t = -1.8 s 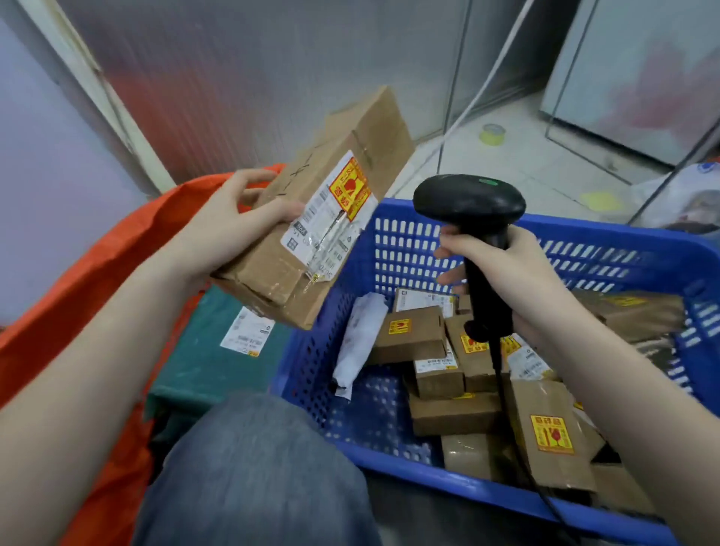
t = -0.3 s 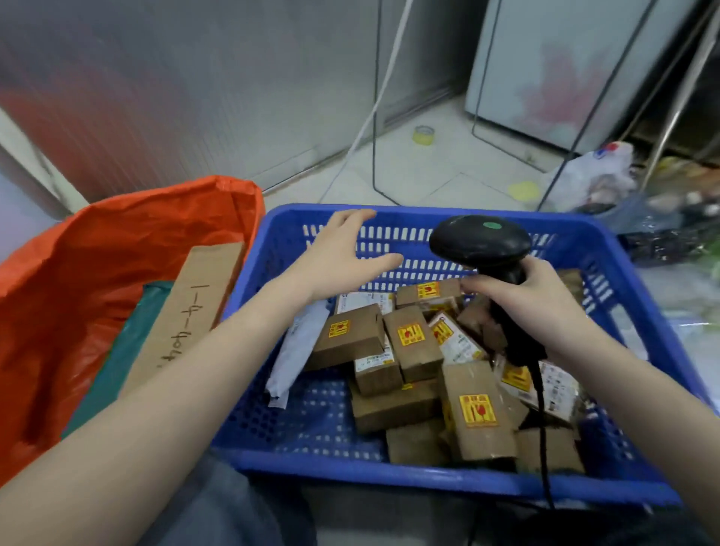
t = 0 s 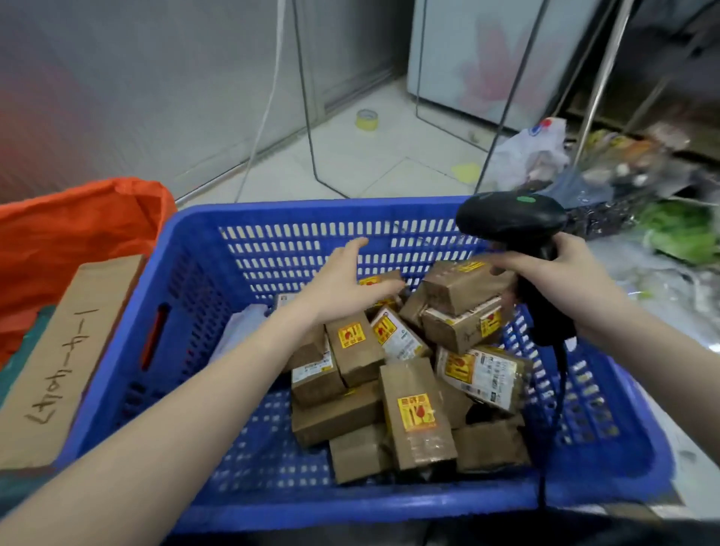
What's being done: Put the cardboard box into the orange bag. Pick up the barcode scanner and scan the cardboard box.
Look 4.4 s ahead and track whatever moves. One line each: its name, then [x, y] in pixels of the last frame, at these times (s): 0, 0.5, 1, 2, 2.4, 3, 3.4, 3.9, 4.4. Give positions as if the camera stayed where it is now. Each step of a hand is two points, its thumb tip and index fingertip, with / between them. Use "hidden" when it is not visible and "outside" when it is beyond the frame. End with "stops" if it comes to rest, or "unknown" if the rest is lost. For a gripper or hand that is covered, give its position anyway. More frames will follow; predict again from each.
black barcode scanner: [526, 248] [536, 289] [553, 258] [412, 251] [386, 243] [355, 272] [356, 274] stops
small cardboard box with handwritten end: [467, 284] [467, 284] [462, 254] [294, 248] [273, 229] [263, 259] [261, 258] [259, 260] [265, 262]
left hand: [402, 281]/[369, 233] [460, 292]/[417, 258] [440, 237]/[420, 248] [281, 239]/[274, 235] [248, 213]/[249, 215] [236, 206]/[234, 220] [236, 203]/[233, 217] [238, 203]/[233, 216] [244, 206]/[242, 218]
right hand: [486, 259]/[492, 263] [508, 285]/[515, 299] [522, 258]/[523, 261] [367, 240]/[376, 237] [343, 247]/[354, 247] [319, 283]/[326, 259] [320, 281]/[331, 257] [320, 284]/[331, 267] [319, 283]/[328, 268]

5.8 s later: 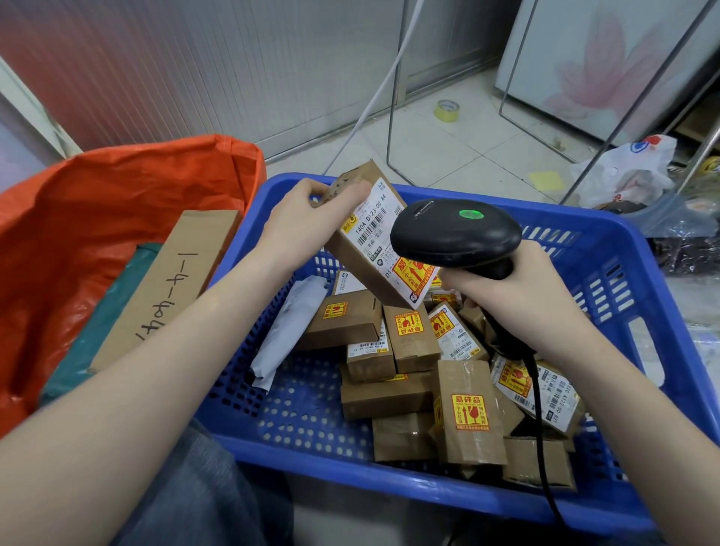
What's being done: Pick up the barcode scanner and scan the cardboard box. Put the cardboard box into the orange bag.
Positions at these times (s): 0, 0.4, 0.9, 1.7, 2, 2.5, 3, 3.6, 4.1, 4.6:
black barcode scanner: [472, 262] [513, 239] [508, 238] [510, 236] [510, 235] [467, 236] [216, 250] [84, 339] [115, 324] [303, 247]
small cardboard box with handwritten end: [380, 234] [397, 200] [413, 204] [419, 202] [416, 204] [330, 211] outside outside outside hidden
left hand: [363, 179]/[345, 190] [375, 203]/[365, 187] [387, 215]/[382, 194] [392, 216]/[386, 193] [390, 215]/[385, 192] [348, 164]/[312, 129] outside/[18, 124] outside/[18, 364] [7, 355]/[32, 279] [192, 228]/[177, 133]
right hand: [439, 265]/[444, 261] [479, 232]/[479, 246] [474, 234]/[474, 247] [476, 234]/[475, 253] [474, 233]/[475, 249] [430, 233]/[439, 238] [169, 258]/[197, 263] [40, 357]/[61, 351] [72, 335]/[106, 343] [249, 240]/[280, 254]

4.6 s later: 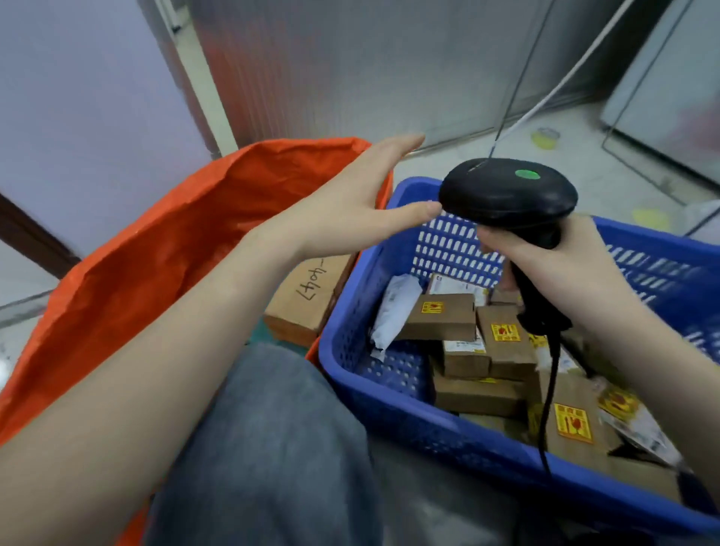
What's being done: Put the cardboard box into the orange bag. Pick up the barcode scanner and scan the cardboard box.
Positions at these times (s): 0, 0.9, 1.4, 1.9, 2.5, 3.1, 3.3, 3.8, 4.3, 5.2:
black barcode scanner: [520, 227] [651, 340] [646, 361] outside outside [681, 262] [659, 270] [658, 269] [665, 267] [658, 267]
taped cardboard box with fragile stickers: [571, 423] [571, 423] [564, 426] [610, 271] [645, 237] [571, 243] [566, 231] [562, 232] [555, 228] [562, 235]
left hand: [434, 203]/[419, 134] [573, 388]/[553, 340] [576, 400]/[537, 365] [628, 271]/[581, 225] [621, 256]/[612, 252] [556, 231]/[540, 202] [557, 224]/[533, 188] [557, 220]/[529, 188] [550, 212]/[521, 185] [564, 206]/[529, 194]
right hand: [476, 217]/[490, 232] [621, 332]/[630, 345] [620, 355]/[627, 369] [708, 266]/[699, 273] [686, 245]/[678, 239] [642, 248]/[635, 269] [623, 263]/[619, 282] [620, 265]/[615, 281] [623, 265]/[625, 287] [617, 264]/[623, 290]

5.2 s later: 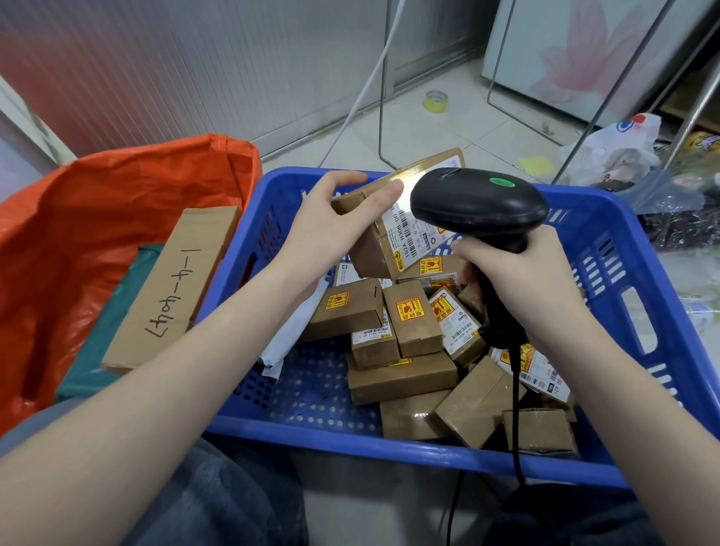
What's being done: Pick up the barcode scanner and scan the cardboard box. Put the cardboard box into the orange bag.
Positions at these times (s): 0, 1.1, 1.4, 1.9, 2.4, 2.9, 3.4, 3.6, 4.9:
black barcode scanner: [488, 233] [267, 210] [153, 261] [153, 294] [187, 290] [246, 240] [583, 206] [663, 229] [681, 237]
taped cardboard box with fragile stickers: [399, 214] [23, 218] outside [80, 336] [119, 309] [107, 308] stops
small cardboard box with shipping label: [527, 305] [527, 305] [527, 305] [527, 305] [527, 305] [527, 305] [527, 305] [527, 305] [549, 236]
left hand: [391, 182]/[368, 172] outside outside [40, 343]/[58, 339] [86, 314]/[85, 313] [110, 189]/[129, 176] [432, 200]/[407, 160] [503, 235]/[476, 196] [550, 258]/[507, 216]
right hand: [454, 236]/[461, 264] [231, 221]/[251, 236] [126, 278]/[145, 290] [123, 310]/[151, 318] [156, 298]/[175, 305] [213, 240]/[227, 260] [537, 203]/[539, 220] [613, 230]/[611, 239] [637, 233]/[643, 227]

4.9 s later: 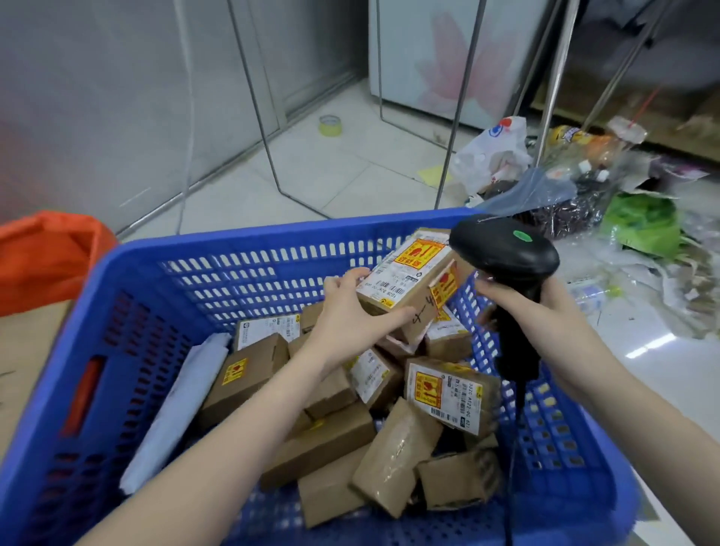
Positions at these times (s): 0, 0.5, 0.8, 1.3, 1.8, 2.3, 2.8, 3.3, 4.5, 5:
black barcode scanner: [510, 278] [424, 219] hidden hidden hidden hidden outside outside [332, 322] [345, 342]
small cardboard box with shipping label: [412, 281] [166, 180] hidden hidden hidden hidden outside outside outside outside
left hand: [412, 307]/[371, 264] [178, 321]/[0, 21] unknown
right hand: [472, 280]/[477, 271] [320, 225]/[367, 276] unknown

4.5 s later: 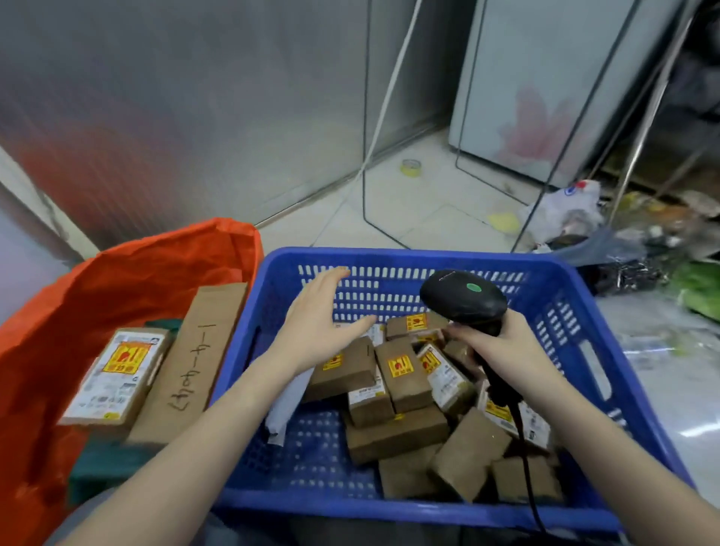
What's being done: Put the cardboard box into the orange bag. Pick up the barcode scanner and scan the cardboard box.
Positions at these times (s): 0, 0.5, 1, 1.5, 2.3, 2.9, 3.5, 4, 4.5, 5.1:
black barcode scanner: [475, 319] [446, 343] [427, 366] [427, 337] [418, 358] [442, 314] outside outside outside outside
flat cardboard box labelled 12V4A-5525: [340, 368] [340, 368] [340, 368] [340, 368] [341, 371] [348, 317] [389, 157] outside [480, 86] [472, 35]
left hand: [372, 313]/[347, 264] [369, 372]/[361, 321] [354, 389]/[371, 352] [358, 390]/[365, 367] [329, 403]/[349, 357] [365, 308]/[345, 291] [262, 67]/[220, 80] unknown
right hand: [447, 327]/[452, 327] [430, 350]/[438, 353] [415, 372]/[418, 369] [413, 344]/[417, 337] [405, 367]/[411, 367] [428, 325]/[431, 328] [640, 122]/[665, 93] outside outside [679, 198]/[644, 236]

